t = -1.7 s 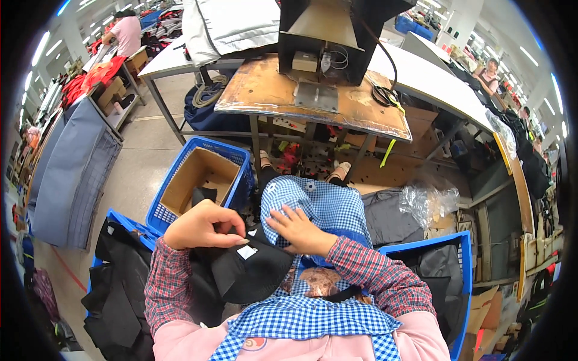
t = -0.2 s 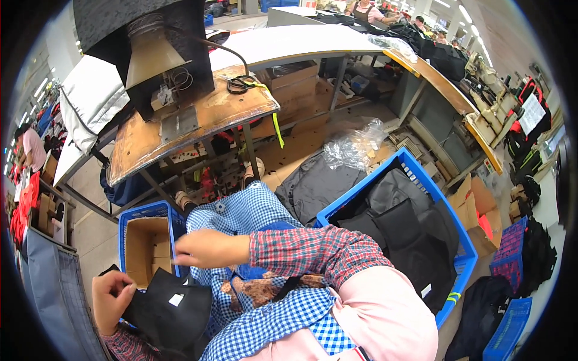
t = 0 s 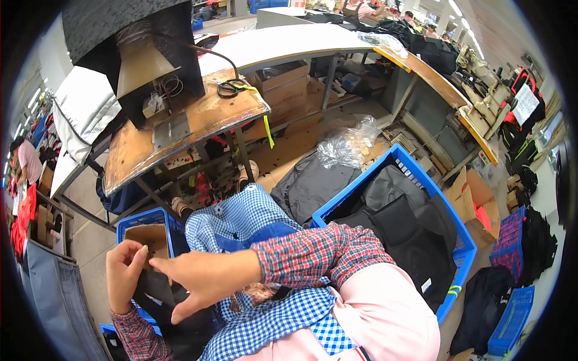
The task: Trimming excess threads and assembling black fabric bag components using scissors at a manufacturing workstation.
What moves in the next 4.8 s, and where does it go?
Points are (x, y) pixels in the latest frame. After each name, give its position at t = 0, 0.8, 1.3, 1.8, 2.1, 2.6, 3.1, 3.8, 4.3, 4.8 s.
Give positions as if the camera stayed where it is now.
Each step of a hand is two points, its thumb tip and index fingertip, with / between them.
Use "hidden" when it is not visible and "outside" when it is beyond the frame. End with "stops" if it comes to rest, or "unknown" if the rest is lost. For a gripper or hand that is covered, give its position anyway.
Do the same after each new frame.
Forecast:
black fabric panel with mesh pad and white label: (172, 311) (158, 268) (178, 251) (185, 237) (188, 212) (195, 176) (194, 171) (193, 166) (159, 177) (171, 282)
black fabric panel with mesh pad and white label: hidden hidden hidden hidden hidden (140, 180) (138, 174) (140, 172) (181, 198) (252, 235)
curved black fabric panel: hidden (198, 219) (264, 172) (255, 172) (254, 106) (224, 121) (216, 114) (216, 112) (230, 124) hidden
left hand: (145, 250)/(143, 255) (146, 274)/(138, 248) (188, 203)/(180, 204) (170, 203)/(153, 190) (156, 168)/(152, 158) (160, 136)/(157, 127) (156, 128)/(153, 119) (156, 122)/(155, 117) (112, 151)/(107, 141) (123, 276)/(110, 268)
right hand: (178, 316)/(160, 267) (168, 181)/(164, 174) (217, 189)/(209, 149) (189, 171)/(199, 161) (179, 138)/(195, 131) (183, 107)/(197, 110) (182, 103)/(195, 102) (177, 97)/(194, 100) (227, 80)/(230, 77) (242, 227)/(232, 210)

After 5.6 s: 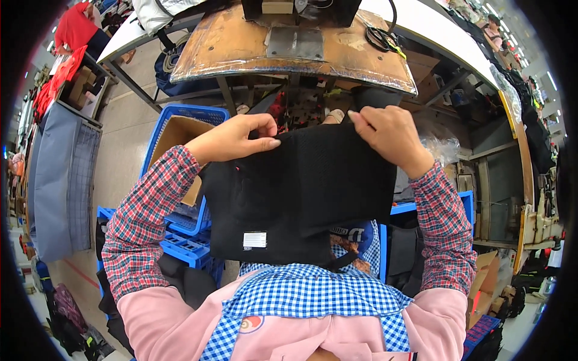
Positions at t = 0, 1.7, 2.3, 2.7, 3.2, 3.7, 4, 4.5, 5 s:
black fabric panel with mesh pad and white label: (253, 199) (250, 94) (254, 92) (254, 89) (255, 90) (287, 168) (306, 184) (363, 159) (356, 105)
black fabric panel with mesh pad and white label: (348, 176) (379, 90) (385, 90) (386, 91) (438, 144) (451, 231) stops
left hand: (277, 147)/(272, 139) (268, 28)/(269, 28) (272, 22)/(273, 23) (269, 21)/(269, 20) (268, 22)/(268, 19) (355, 115)/(346, 98) (321, 126)/(279, 92) (340, 86)/(336, 80) (322, 72)/(324, 62)
right hand: (352, 118)/(369, 127) (353, 16)/(364, 26) (355, 18)/(362, 26) (361, 18)/(369, 27) (469, 84)/(476, 101) (422, 161)/(445, 114) (389, 148)/(391, 136) (423, 137)/(425, 114) (364, 54)/(366, 55)

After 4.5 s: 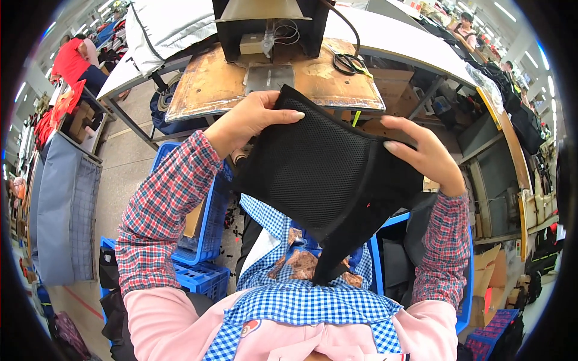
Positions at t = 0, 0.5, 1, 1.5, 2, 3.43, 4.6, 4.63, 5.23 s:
black fabric panel with mesh pad and white label: (330, 176) (322, 130) (317, 114) (327, 114) (350, 151) (361, 201) (356, 141) (355, 138) (347, 94)
black-handled scissors with yellow ribbon: (346, 62) (346, 62) (346, 62) (346, 62) (346, 62) (368, 144) (368, 74) (364, 73) hidden
left hand: (299, 116)/(299, 110) (287, 106)/(291, 96) (277, 90)/(280, 82) (260, 103)/(264, 102) (313, 126)/(323, 119) (327, 177)/(336, 170) (313, 122)/(322, 117) (315, 117)/(323, 111) (299, 60)/(303, 60)
right hand: (384, 147)/(385, 126) (323, 83)/(327, 84) (304, 66)/(310, 65) (339, 63)/(345, 67) (382, 89)/(386, 113) (372, 168)/(362, 132) (365, 82)/(368, 75) (364, 78)/(367, 72) (378, 41)/(367, 47)

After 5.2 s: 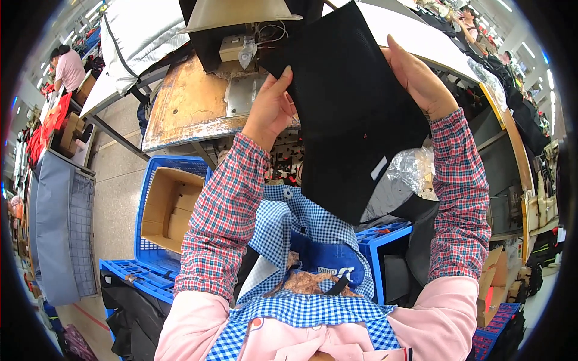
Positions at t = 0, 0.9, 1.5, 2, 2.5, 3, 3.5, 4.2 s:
black fabric panel with mesh pad and white label: (348, 113) (337, 110) (341, 110) (447, 188) (407, 304) stops
black fabric panel with mesh pad and white label: (420, 230) (420, 230) (420, 230) (420, 230) (420, 230) (463, 244) (453, 309) (436, 280)
left hand: (287, 71)/(293, 69) (276, 72)/(285, 67) (276, 71)/(280, 68) (307, 193)/(313, 185) (244, 188)/(239, 185) (205, 171)/(205, 167) (210, 169)/(211, 168) (204, 188)/(205, 185)
right hand: (385, 45)/(370, 51) (353, 63)/(350, 56) (360, 64)/(355, 61) (533, 197)/(531, 186) (456, 278)/(451, 280) (459, 238)/(465, 240) (439, 332)/(444, 343) (436, 289)/(442, 295)

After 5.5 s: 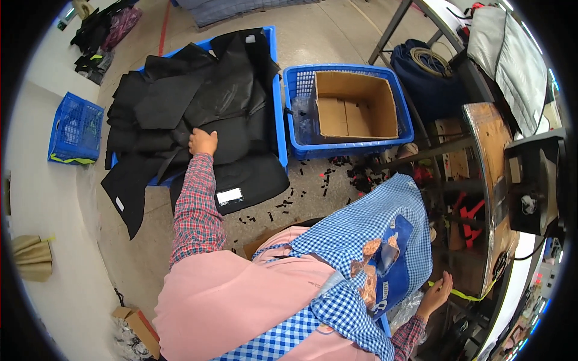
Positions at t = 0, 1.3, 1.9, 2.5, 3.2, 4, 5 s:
chain of stitched black fabric panels: (212, 135) (286, 102) (311, 114) (307, 104) (235, 108) (220, 72) (307, 149)
left hand: (215, 132)/(198, 133) (354, 120)/(330, 111) (278, 119)/(264, 113) (288, 105)/(279, 105) (198, 131)/(172, 134) (281, 62)/(290, 65) (369, 304)/(369, 292)
right hand: (443, 281)/(446, 273) (423, 282)/(427, 274) (424, 284)/(428, 274) (429, 273)/(433, 264) (419, 224)/(421, 212) (426, 209)/(428, 196) (403, 154)/(414, 154)

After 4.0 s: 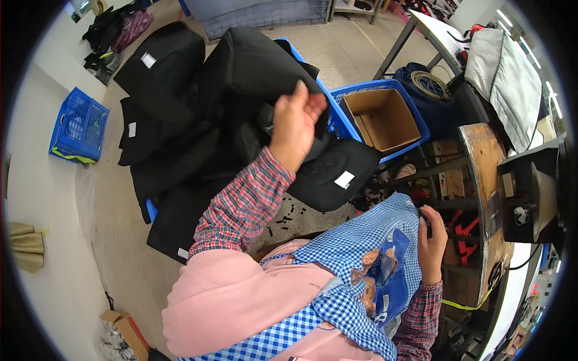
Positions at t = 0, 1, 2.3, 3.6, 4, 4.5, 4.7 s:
chain of stitched black fabric panels: (257, 90) (316, 161) (423, 274) (416, 277) (447, 288) (457, 257) (462, 245)
left hand: (299, 84)/(306, 88) (373, 307)/(372, 296) (440, 230)/(452, 230) (438, 262)/(424, 247) (473, 291)/(482, 272) (484, 246)/(488, 238) (491, 227)/(491, 226)
right hand: (424, 221)/(425, 210) (403, 172)/(412, 172) (432, 344)/(440, 338) (444, 285)/(454, 280) (471, 313)/(477, 314) (491, 259)/(487, 259) (498, 244)/(493, 248)

